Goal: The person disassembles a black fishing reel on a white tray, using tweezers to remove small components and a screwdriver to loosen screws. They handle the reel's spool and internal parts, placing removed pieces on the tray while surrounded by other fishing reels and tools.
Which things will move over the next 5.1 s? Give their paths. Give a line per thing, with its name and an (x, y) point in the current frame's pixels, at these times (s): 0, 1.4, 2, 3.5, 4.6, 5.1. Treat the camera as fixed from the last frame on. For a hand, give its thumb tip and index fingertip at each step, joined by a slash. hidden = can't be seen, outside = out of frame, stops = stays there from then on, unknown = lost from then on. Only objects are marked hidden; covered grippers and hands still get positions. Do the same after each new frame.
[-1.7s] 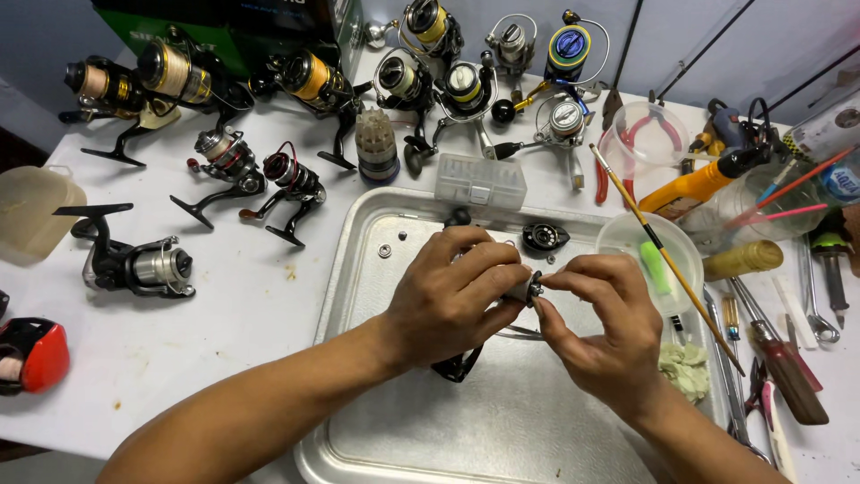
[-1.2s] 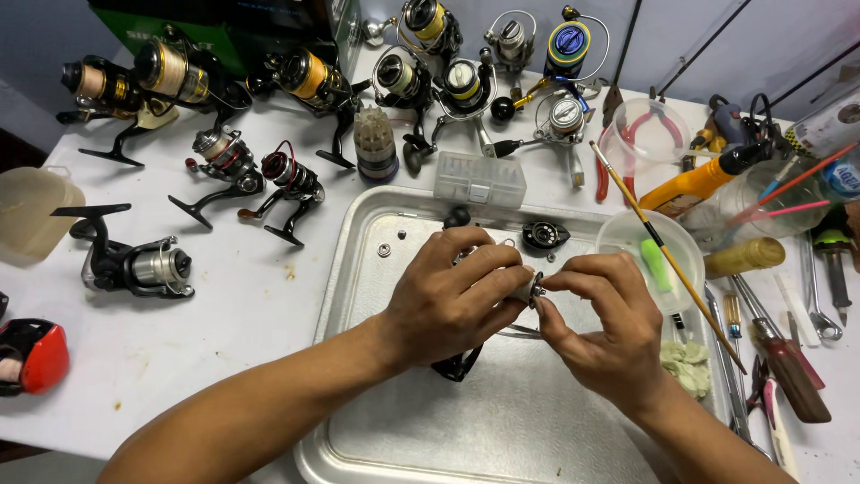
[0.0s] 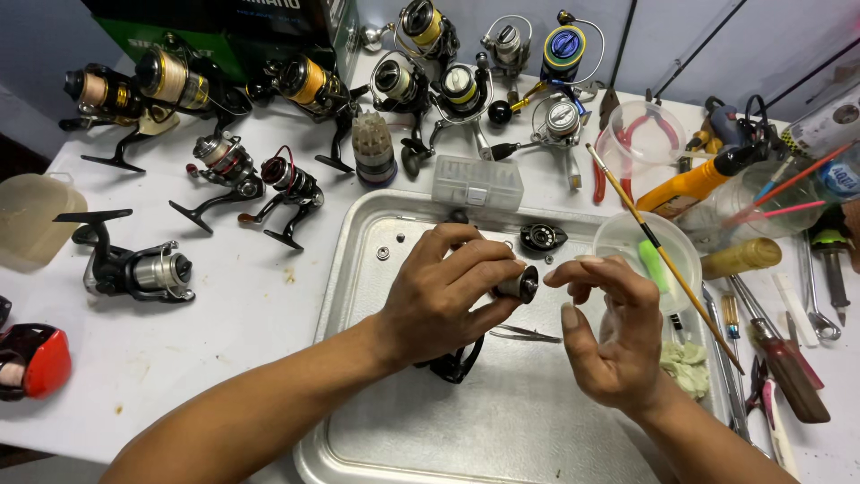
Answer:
small black and silver reel spool: (519, 284) (410, 274) (391, 278) (382, 277) stops
black baitcasting reel body: (453, 359) (453, 359) (453, 359) (456, 348) (476, 322) (485, 304)
left hand: (522, 283)/(517, 266) (415, 283)/(418, 259) (385, 290)/(417, 253) (462, 385)/(497, 294) (490, 367)/(507, 270) (483, 322)/(512, 263)
right hand: (567, 310)/(587, 263) (558, 282)/(567, 248) (500, 312)/(494, 281) (491, 328)/(496, 324) (498, 354)/(512, 277) (512, 313)/(533, 277)

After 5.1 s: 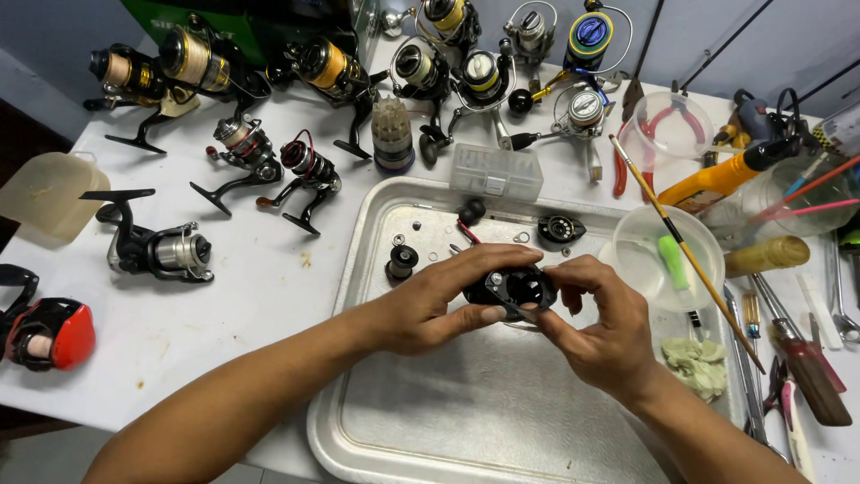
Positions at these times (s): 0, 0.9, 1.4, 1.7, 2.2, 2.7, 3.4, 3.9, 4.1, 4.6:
black baitcasting reel body: (511, 290) (495, 312) (487, 309) (480, 298) (484, 305) stops
metal tweezers: (534, 329) (534, 329) (534, 329) (534, 329) (542, 327) (545, 334) (541, 324) (546, 310) (516, 307) (481, 300)
left hand: (502, 311)/(533, 252) (510, 353)/(523, 291) (504, 346)/(517, 288) (500, 336)/(509, 276) (502, 352)/(510, 282) (501, 354)/(509, 286) (505, 349)/(514, 290) stops
right hand: (529, 304)/(551, 268) (517, 326)/(538, 302) (518, 338)/(538, 296) (533, 330)/(546, 306) (548, 349)/(553, 319) (545, 343)/(560, 329) (537, 337)/(533, 313) (556, 326)/(564, 295) (527, 323)/(530, 301) (510, 319)/(513, 294)

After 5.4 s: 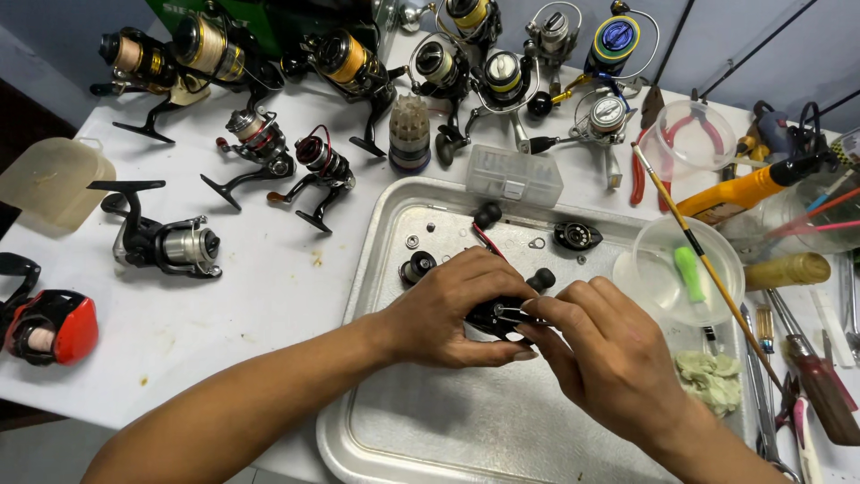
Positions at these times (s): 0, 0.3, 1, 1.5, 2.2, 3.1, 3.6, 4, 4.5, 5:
left hand: (528, 355)/(534, 301) (528, 351)/(533, 300) (527, 330)/(533, 283) (527, 323)/(527, 275) (527, 316)/(522, 271) (522, 306)/(533, 266) (527, 326)/(542, 297) (528, 339)/(541, 308) (527, 348)/(537, 315) (522, 331)/(535, 303)
right hand: (526, 326)/(533, 305) (524, 324)/(533, 305) (516, 321)/(535, 313) (515, 316)/(533, 311) (511, 314)/(529, 317) (517, 314)/(532, 309) (519, 320)/(540, 318) (522, 328)/(540, 321) (527, 335)/(541, 334) (515, 327)/(540, 322)

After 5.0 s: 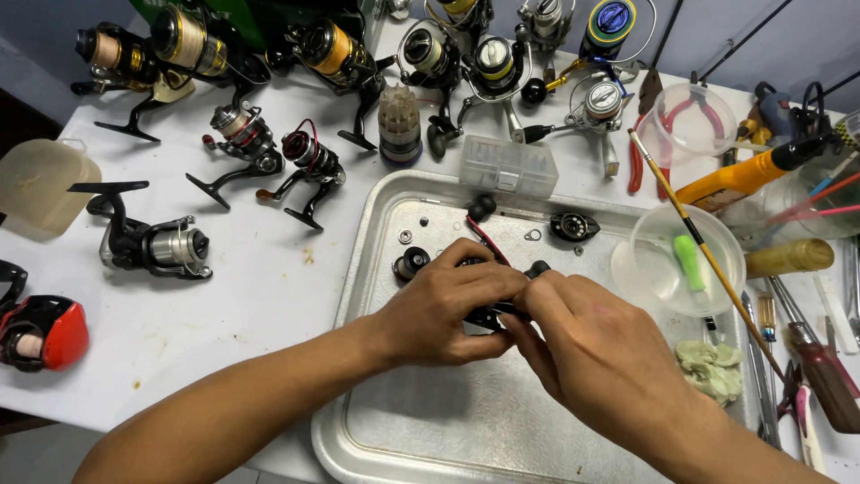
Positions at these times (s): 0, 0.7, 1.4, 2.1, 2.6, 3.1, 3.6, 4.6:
left hand: (516, 326)/(528, 297) (510, 318)/(527, 288) (512, 320)/(524, 292) (517, 326)/(528, 298) (520, 339)/(523, 316) (519, 356)/(516, 331) (516, 327)/(523, 297) (512, 315)/(524, 287)
right hand: (509, 322)/(533, 316) (509, 317)/(529, 314) (508, 308)/(533, 319) (510, 318)/(540, 315) (522, 327)/(536, 319) (530, 326)/(531, 320) (507, 324)/(543, 320) (506, 314)/(543, 312)

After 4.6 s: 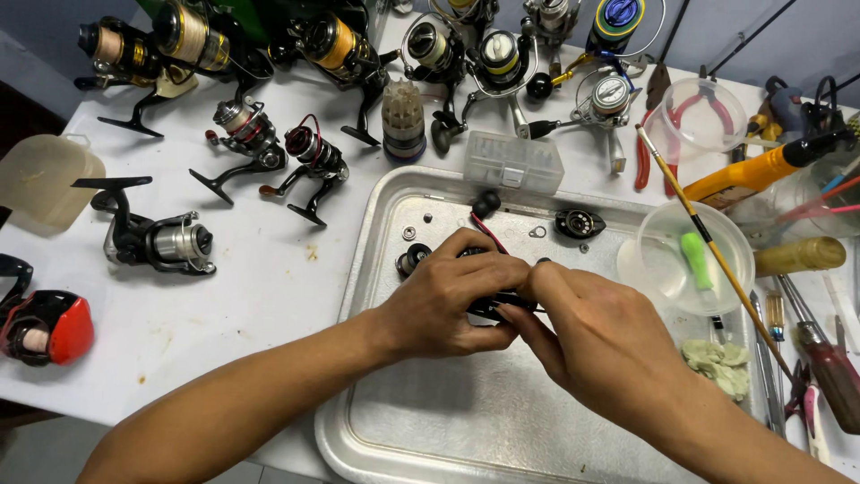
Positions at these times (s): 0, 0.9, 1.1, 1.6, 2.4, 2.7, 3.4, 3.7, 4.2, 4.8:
black baitcasting reel body: (492, 305) (494, 295) (494, 286) (491, 299) (494, 299) (493, 303) (494, 308) (492, 304) stops
metal tweezers: (517, 305) (584, 301) (595, 301) (532, 302) (537, 302) (537, 303) (536, 308) stops
left hand: (515, 313)/(527, 286) (519, 332)/(525, 277) (520, 320)/(522, 265) (529, 326)/(523, 274) (529, 317)/(523, 272) (531, 322)/(523, 280) (523, 325)/(522, 288) (517, 323)/(522, 289) (525, 326)/(521, 277) (525, 320)/(516, 270)
right hand: (509, 312)/(546, 311) (564, 321)/(585, 300) (580, 313)/(596, 298) (521, 313)/(523, 303) (523, 309)/(530, 303) (520, 312)/(527, 301) (519, 319)/(535, 311) (519, 314)/(543, 312) (516, 321)/(530, 305) (510, 318)/(526, 303)

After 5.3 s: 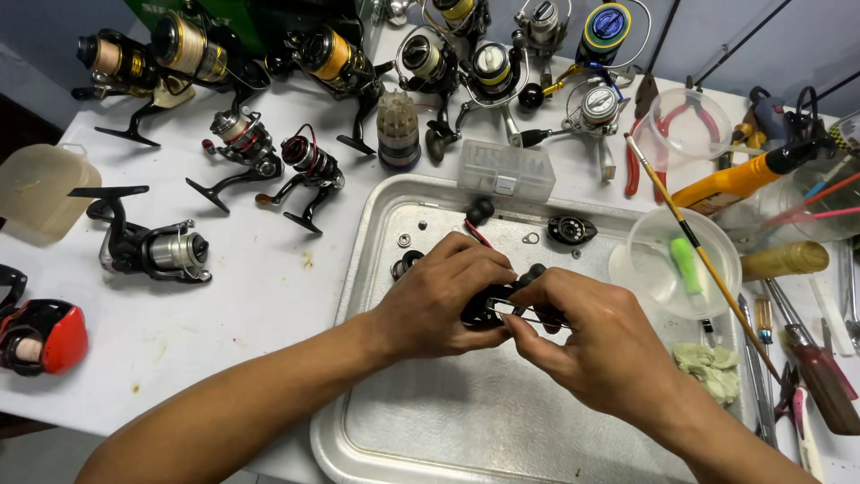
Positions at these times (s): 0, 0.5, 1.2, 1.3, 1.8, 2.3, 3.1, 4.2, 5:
black baitcasting reel body: (486, 305) (486, 304) (486, 301) (486, 299) (487, 294) (482, 276) (488, 294) (476, 274) (480, 281)
metal tweezers: (527, 313) (526, 312) (524, 314) (522, 315) (520, 318) (566, 302) (544, 328) (534, 335) (534, 338)
left hand: (519, 325)/(513, 276) (519, 325)/(511, 276) (519, 322)/(509, 275) (522, 323)/(507, 275) (512, 305)/(500, 267) (518, 305)/(498, 253) (515, 332)/(505, 264) (510, 303)/(492, 248) (514, 311)/(496, 253)
right hand: (507, 324)/(518, 312) (508, 324)/(518, 305) (506, 323)/(512, 307) (505, 324)/(514, 310) (502, 319)/(517, 314) (550, 311)/(562, 305) (539, 337)/(557, 326) (523, 340)/(537, 332) (523, 342)/(542, 340)

